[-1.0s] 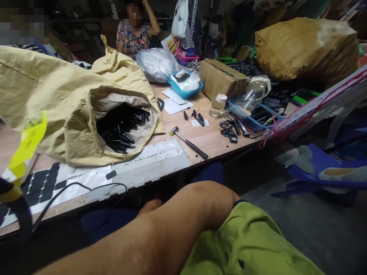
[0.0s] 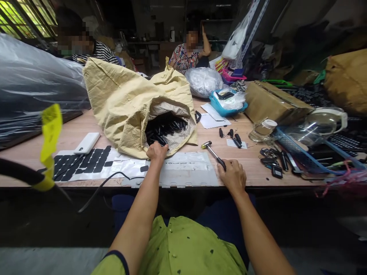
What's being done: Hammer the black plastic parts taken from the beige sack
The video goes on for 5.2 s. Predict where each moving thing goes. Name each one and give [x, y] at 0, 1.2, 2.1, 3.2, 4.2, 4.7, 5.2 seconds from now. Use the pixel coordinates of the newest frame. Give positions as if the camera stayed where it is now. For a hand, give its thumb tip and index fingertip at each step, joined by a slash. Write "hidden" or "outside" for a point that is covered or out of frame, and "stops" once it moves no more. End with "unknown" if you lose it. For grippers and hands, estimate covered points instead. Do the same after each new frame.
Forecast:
small hammer with black grip: [217, 158] [202, 185] [202, 184] [215, 165] [215, 165] [214, 166] [201, 180]
black plastic part: [161, 141] [181, 170] [180, 170] hidden hidden hidden hidden
black plastic part: hidden hidden hidden hidden [154, 152] [181, 168] [183, 166]
left hand: [166, 145]/[160, 147] [181, 172]/[180, 168] [179, 172]/[182, 168] [181, 206]/[183, 202] [156, 155]/[154, 157] [178, 169]/[178, 166] [181, 170]/[180, 167]
right hand: [220, 165]/[220, 162] [204, 194]/[199, 182] [206, 193]/[197, 179] [218, 168]/[212, 160] [216, 168]/[211, 160] [212, 165]/[210, 162] [199, 182]/[193, 169]

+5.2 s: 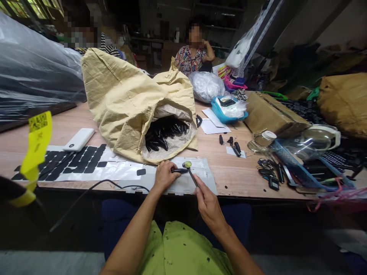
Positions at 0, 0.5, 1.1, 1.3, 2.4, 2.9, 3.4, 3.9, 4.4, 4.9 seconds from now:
small hammer with black grip: [198, 186] [191, 188] [213, 171] [213, 172] [212, 171] [213, 172] [214, 172] [193, 188] [199, 186] [218, 171]
black plastic part: [179, 170] [179, 170] [179, 171] [190, 188] hidden hidden hidden hidden hidden hidden
black plastic part: hidden hidden hidden hidden [157, 137] [177, 172] stops
left hand: [177, 174]/[177, 171] [176, 173]/[176, 171] [177, 173]/[176, 171] [186, 192]/[185, 189] [161, 139]/[155, 144] [175, 174]/[173, 174] [178, 175]/[178, 171] [177, 174]/[178, 173] [178, 175]/[179, 172] [178, 177]/[178, 175]
right hand: [196, 189]/[191, 175] [191, 192]/[185, 177] [212, 170]/[208, 164] [210, 171]/[208, 165] [210, 171]/[207, 164] [209, 171]/[207, 164] [211, 169]/[206, 164] [193, 188]/[185, 176] [198, 186]/[191, 174] [213, 167]/[210, 161]

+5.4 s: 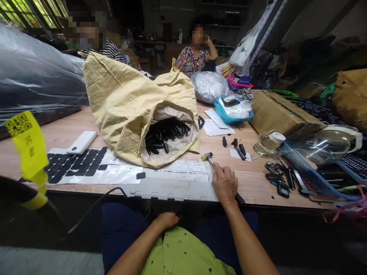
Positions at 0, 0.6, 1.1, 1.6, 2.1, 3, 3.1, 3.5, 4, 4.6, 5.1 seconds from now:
small hammer with black grip: [221, 176] [220, 176] [221, 176] [207, 179] [199, 188] [214, 176] [218, 174] [221, 172] stops
black plastic part: [166, 147] [166, 147] [182, 174] [182, 174] [181, 174] [182, 175] [181, 175] [189, 187] hidden hidden hidden
left hand: [180, 220]/[183, 214] [170, 148]/[167, 150] [178, 175]/[179, 172] [179, 176]/[179, 172] [181, 176]/[182, 173] [180, 176]/[182, 173] [180, 176]/[181, 173] [184, 190]/[187, 189] [174, 201]/[173, 199] [184, 181]/[186, 182] [159, 152]/[157, 151]
right hand: [216, 172]/[213, 164] [215, 171]/[212, 163] [214, 171]/[212, 163] [205, 176]/[200, 166] [198, 186]/[190, 175] [211, 174]/[205, 165] [215, 170]/[209, 162] [217, 165]/[213, 159] stops

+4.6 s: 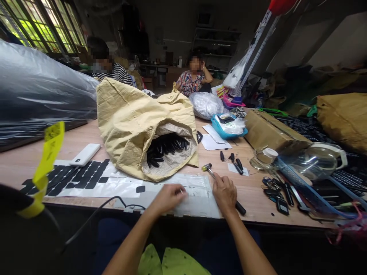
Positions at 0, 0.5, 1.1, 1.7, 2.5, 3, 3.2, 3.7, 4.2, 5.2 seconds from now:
small hammer with black grip: [222, 187] [221, 187] [222, 186] [199, 198] [201, 201] [220, 188] [221, 188] [221, 189] [221, 188] [203, 196]
black plastic part: hidden [150, 159] [181, 186] [181, 187] [181, 187] [182, 187] [193, 218] hidden hidden hidden
black plastic part: hidden [162, 168] [162, 168] [162, 168] [162, 168] [162, 168] [162, 168] [162, 168] [162, 167] [180, 189]
left hand: [184, 195]/[185, 197] [159, 165]/[157, 164] [179, 189]/[181, 185] [180, 190]/[182, 186] [180, 190]/[183, 186] [181, 189]/[183, 187] [191, 220]/[193, 217] [180, 239]/[183, 228] [161, 168]/[164, 166] [180, 190]/[181, 186]
right hand: [216, 181]/[213, 174] [216, 180]/[212, 173] [215, 180]/[212, 173] [199, 194]/[192, 184] [200, 198]/[192, 188] [213, 181]/[210, 175] [213, 180]/[210, 175] [213, 181]/[210, 174] [213, 180]/[210, 174] [201, 193]/[195, 183]

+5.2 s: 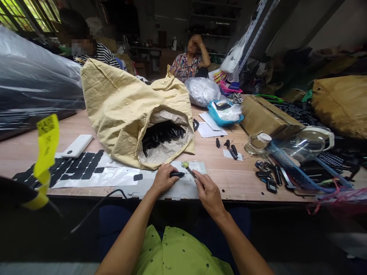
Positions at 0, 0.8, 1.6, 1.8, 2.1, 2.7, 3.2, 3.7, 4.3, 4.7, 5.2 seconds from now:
small hammer with black grip: [199, 181] [201, 185] [216, 173] [216, 173] [215, 173] [215, 172] [214, 171] [194, 185] [194, 188] [216, 169] [217, 169]
black plastic part: hidden hidden hidden hidden hidden [154, 145] [172, 175] [174, 174] [173, 176] [175, 175] [190, 225]
left hand: [177, 177]/[179, 173] [177, 177]/[179, 174] [177, 220]/[182, 214] [180, 233]/[182, 223] [170, 157]/[171, 156] [152, 147]/[153, 146] [173, 176]/[173, 171] [173, 177]/[175, 174] [174, 177]/[176, 174] [173, 176]/[175, 174] [186, 226]/[190, 222]
right hand: [198, 178]/[191, 170] [199, 181]/[192, 172] [208, 166]/[206, 161] [208, 166]/[206, 161] [208, 166]/[205, 160] [207, 166]/[205, 161] [206, 165]/[205, 161] [190, 183]/[183, 173] [194, 185]/[185, 175] [209, 161]/[206, 157] [209, 161]/[207, 158]

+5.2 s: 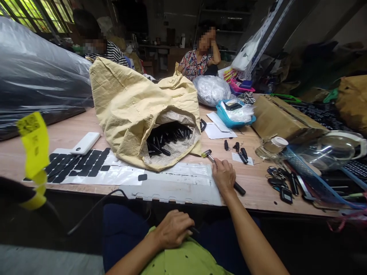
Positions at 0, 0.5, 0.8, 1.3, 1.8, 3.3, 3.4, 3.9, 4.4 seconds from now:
small hammer with black grip: [223, 172] [223, 171] [222, 172] [222, 172] [221, 170] [215, 179] [222, 175] stops
black plastic part: hidden hidden hidden [156, 148] [181, 175] [181, 176] [181, 176] [195, 210] hidden
left hand: [189, 229]/[193, 226] [190, 239]/[192, 230] [168, 152]/[165, 158] [160, 149]/[157, 152] [179, 179]/[180, 175] [181, 178]/[182, 176] [181, 178]/[181, 176] [192, 213]/[192, 209] [184, 232]/[188, 227]
right hand: [215, 164]/[213, 160] [214, 164]/[213, 160] [214, 164]/[212, 159] [214, 163]/[212, 159] [213, 163]/[212, 159] [210, 173]/[205, 165] [214, 168]/[210, 163] [216, 166]/[214, 161] [216, 165]/[214, 162]

